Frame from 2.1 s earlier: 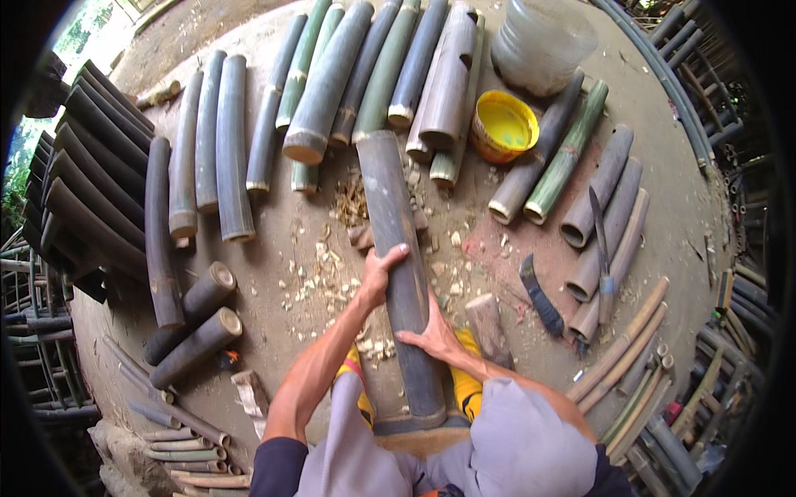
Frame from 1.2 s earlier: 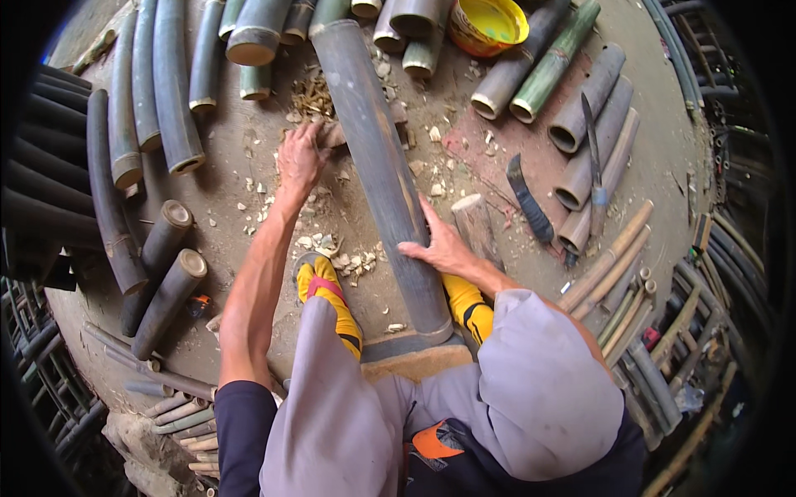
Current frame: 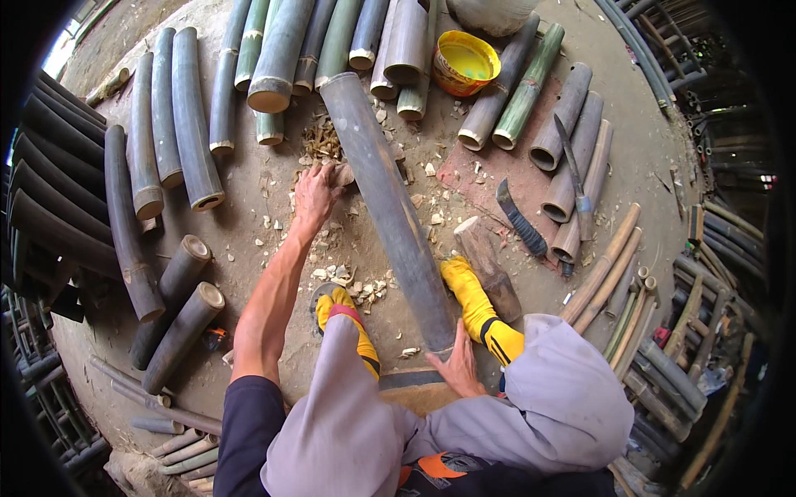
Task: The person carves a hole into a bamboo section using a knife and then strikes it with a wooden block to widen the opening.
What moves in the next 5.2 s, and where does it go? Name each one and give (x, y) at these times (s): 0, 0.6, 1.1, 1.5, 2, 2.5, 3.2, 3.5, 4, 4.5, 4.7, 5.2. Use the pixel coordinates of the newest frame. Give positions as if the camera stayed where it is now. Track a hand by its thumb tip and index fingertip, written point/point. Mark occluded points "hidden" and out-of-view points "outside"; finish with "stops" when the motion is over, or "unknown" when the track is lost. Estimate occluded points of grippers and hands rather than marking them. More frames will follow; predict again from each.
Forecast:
thick gray bamboo section: (391, 214) (409, 234) (413, 255) (424, 256) (405, 233) (400, 224) (401, 231) (408, 235) (444, 241) stops
small wooden support block: (345, 174) (354, 187) (349, 200) stops
long gray-brown bamboo pole: (387, 50) (387, 50) (387, 50) (387, 50) (387, 50) (387, 50) (388, 25) (394, 24) (360, 59) outside (401, 1) (352, 25)
left hand: (340, 188)/(331, 163) (355, 202)/(339, 187) (350, 218)/(335, 192) (339, 166)/(358, 140) (334, 165)/(360, 141) (320, 182)/(332, 156) (375, 146)/(368, 140) (379, 146)/(371, 138) (345, 104)/(290, 86) unknown
right hand: (431, 355)/(462, 321) (458, 368)/(485, 333) (467, 378)/(484, 353) (478, 378)/(493, 358) (396, 246)/(411, 230) (485, 339)/(490, 329) (370, 99)/(372, 94) (369, 92)/(367, 88) (269, 255)/(226, 212) (408, 142)/(435, 57) (401, 186)/(399, 86) (557, 177)/(573, 156)

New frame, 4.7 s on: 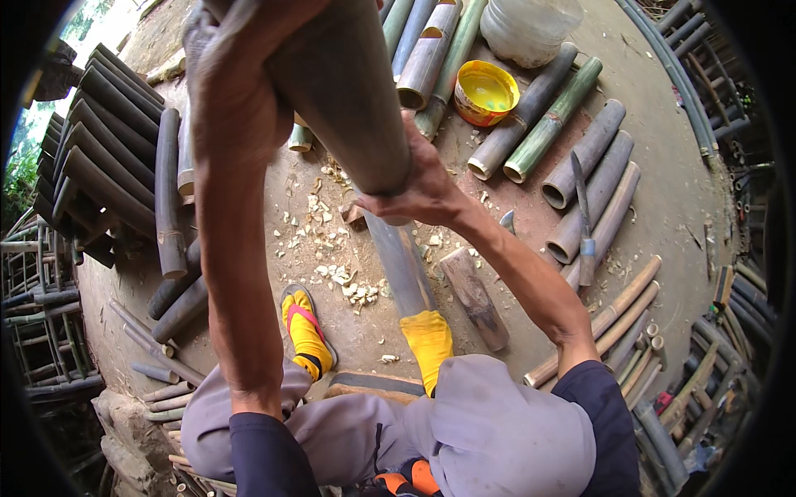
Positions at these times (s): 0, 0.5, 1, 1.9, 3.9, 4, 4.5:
long gray-brown bamboo pole: (330, 62) (303, 81) (262, 157) (309, 238) (288, 178) (299, 112) (385, 105)
long knife with blue-gray handle: (583, 209) (583, 209) (580, 205) (415, 177) (491, 232) (512, 230) (509, 264)
left hand: outside (346, 124)/(309, 86) (291, 188)/(262, 116) (328, 367)/(242, 257) (353, 235)/(306, 170) (386, 206)/(354, 173) (376, 156)/(376, 151)
right hand: (363, 204)/(370, 119) (566, 217)/(586, 196) (573, 246)/(596, 228) (407, 253)/(416, 227) (538, 241)/(536, 235) (542, 267)/(547, 259) (518, 317)/(529, 306)

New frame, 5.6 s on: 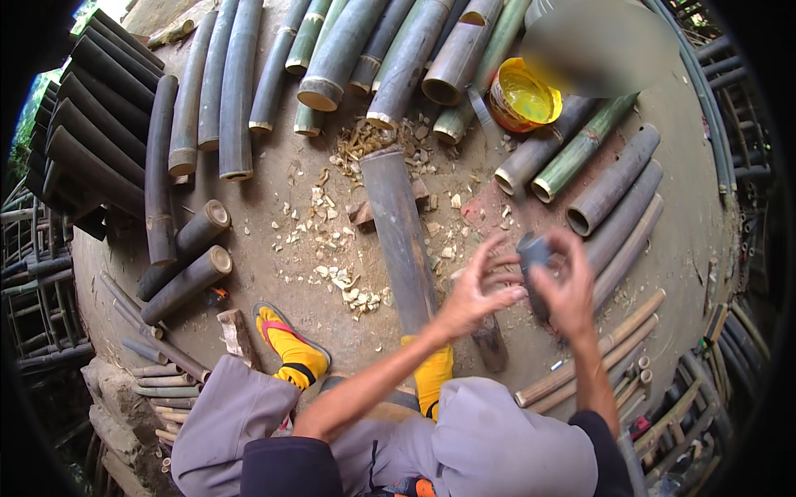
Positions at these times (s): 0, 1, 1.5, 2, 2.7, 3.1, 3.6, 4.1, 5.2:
long knife with blue-gray handle: (532, 258) (360, 228) (360, 233) (346, 233) (360, 235) (362, 241) (363, 240) (357, 244) (345, 243)
wooden log mallet: (490, 339) (489, 210) (474, 242) (432, 235) (517, 132) (490, 260) (462, 272) (462, 272) (417, 245)
left hand: (525, 289)/(507, 240) (313, 243)/(291, 247) (316, 244)/(294, 248) (321, 241)/(298, 244) (323, 244)/(302, 246) (323, 249)/(302, 252) (322, 248)/(298, 251) (320, 252)/(301, 253) (297, 270)/(294, 263)
right hand: (538, 265)/(553, 234) (478, 269)/(512, 212) (472, 283)/(491, 224) (428, 249)/(440, 192) (461, 219)/(491, 146) (477, 282)/(501, 260) (536, 97)/(533, 93) (510, 202)/(514, 215) (431, 302)/(444, 239)

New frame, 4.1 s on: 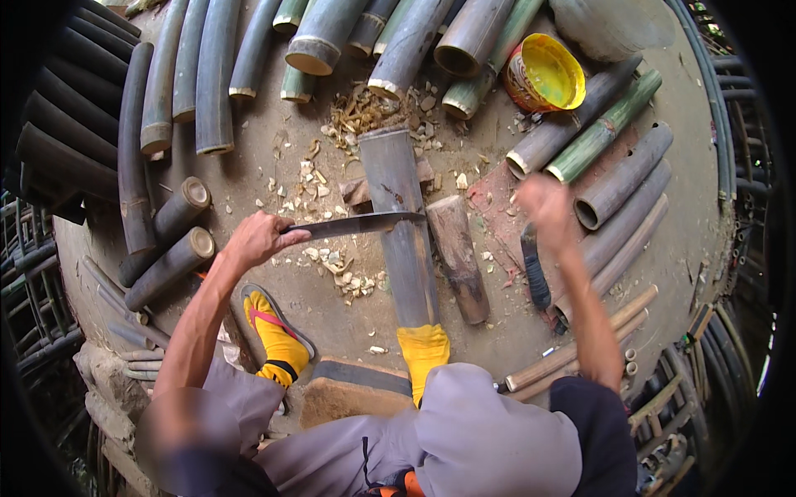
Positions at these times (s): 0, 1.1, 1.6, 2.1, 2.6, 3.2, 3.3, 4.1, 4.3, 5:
long knife with blue-gray handle: (348, 225) (334, 223) (355, 246) (360, 271) (357, 268) (353, 258) (357, 256) (357, 251) (353, 250) (338, 249)
wooden log mallet: (458, 258) (421, 238) (475, 239) (470, 283) (463, 275) (439, 280) (417, 308) (426, 405) (409, 283) (430, 260)
left hand: (307, 236)/(286, 235) (282, 254)/(278, 245) (326, 298)/(320, 292) (295, 281)/(290, 270) (294, 275)/(288, 270) (285, 266)/(286, 257) (284, 262)/(287, 253) (287, 257)/(289, 252) (286, 255)/(289, 247) (287, 252)/(289, 241)
right hand: (522, 191)/(523, 204) (435, 305)/(451, 232) (469, 295)/(498, 246) (465, 330)/(497, 286) (463, 320)/(493, 274) (492, 265)/(464, 246) (472, 304)/(439, 282) (451, 342)/(423, 343) (465, 279)/(442, 253) (476, 278)/(465, 234)

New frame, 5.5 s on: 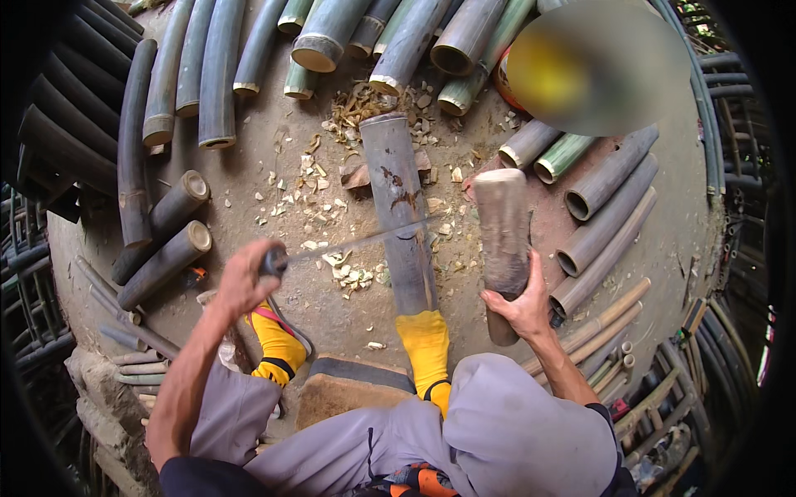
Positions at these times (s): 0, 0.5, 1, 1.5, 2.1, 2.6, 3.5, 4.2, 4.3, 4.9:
long knife with blue-gray handle: (348, 242) (340, 207) (339, 210) (341, 208) (343, 213) (342, 219) (337, 236) (354, 263) stops
wooden log mallet: (504, 248) (461, 229) (469, 197) (458, 112) (524, 77) (410, 193) (476, 261) (459, 263) stops
left hand: (274, 278)/(277, 250) (280, 232)/(272, 221) (277, 233)/(270, 222) (276, 231)/(274, 220) (283, 235)/(279, 226) (287, 244)/(285, 229) (280, 269)/(276, 250) (290, 271)/(287, 263) stops
right hand: (483, 293)/(519, 241) (457, 269)/(484, 216) (466, 258)/(497, 187) (447, 172)/(456, 81) (493, 166)/(477, 82) (423, 248)/(426, 184) (467, 305)/(494, 267) (454, 305)/(482, 269) stops

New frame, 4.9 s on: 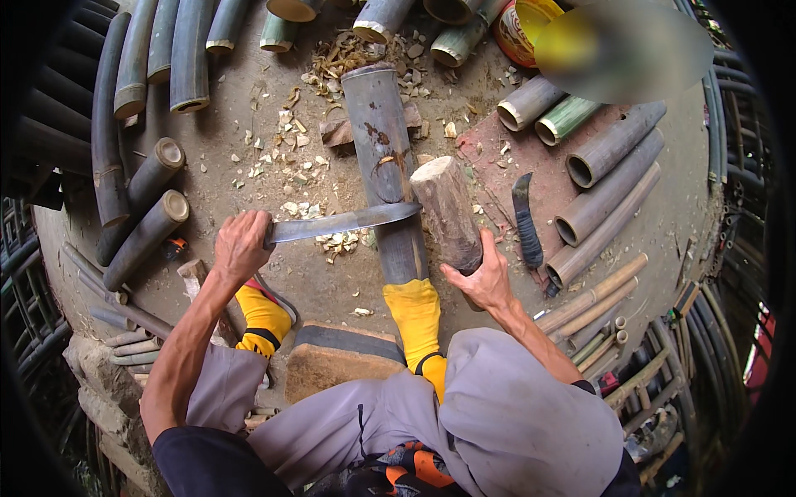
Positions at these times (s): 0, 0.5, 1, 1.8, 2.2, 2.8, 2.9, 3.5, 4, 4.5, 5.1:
long knife with blue-gray handle: (336, 222) (335, 216) (334, 212) (338, 202) (296, 166) (287, 126) (324, 176) (321, 174) (317, 181) (334, 184) (341, 205)
wooden log mallet: (449, 221) (423, 256) (383, 320) (421, 332) (462, 207) (496, 207) (492, 197) (429, 160) (398, 141) (447, 131) (427, 307)
small oval bamboo chip: hidden hidden hidden hidden (387, 167) (292, 34) (288, 78) stops
left hand: (268, 233)/(263, 225) (259, 223)/(260, 213) (257, 220)/(261, 211) (261, 212)/(264, 202) (253, 205)/(253, 185) (250, 194)/(242, 184) (265, 209)/(258, 196) (264, 203)/(260, 188) (260, 212)/(262, 193) (271, 220)/(269, 205) (266, 213)/(268, 206)
right hand: (445, 268)/(476, 226) (474, 257)/(450, 221) (454, 300)/(412, 273) (451, 255)/(428, 241) (478, 263)/(497, 203) (487, 242)/(517, 190) (484, 231)/(511, 180) (447, 201)/(455, 137) (420, 179)/(417, 113) (449, 181)/(463, 110) (448, 285)/(451, 243)

